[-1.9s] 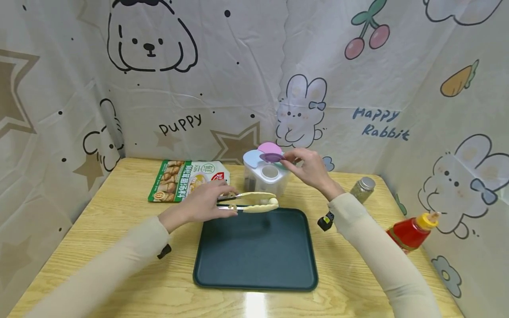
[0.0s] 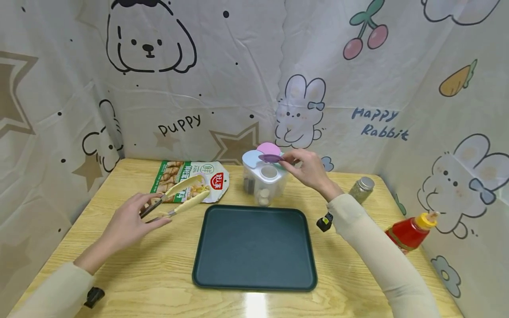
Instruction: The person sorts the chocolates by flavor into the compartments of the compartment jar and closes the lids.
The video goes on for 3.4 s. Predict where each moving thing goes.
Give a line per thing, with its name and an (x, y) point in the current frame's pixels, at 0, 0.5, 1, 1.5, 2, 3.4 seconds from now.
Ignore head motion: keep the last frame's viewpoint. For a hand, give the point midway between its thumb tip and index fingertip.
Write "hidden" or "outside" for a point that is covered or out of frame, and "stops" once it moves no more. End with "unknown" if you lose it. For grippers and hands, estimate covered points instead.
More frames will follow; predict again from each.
metal tongs with cream tips: (168, 205) (151, 229) (154, 234) (153, 235) stops
left hand: (170, 205) (157, 228) (159, 232) (159, 223) (186, 187) unknown

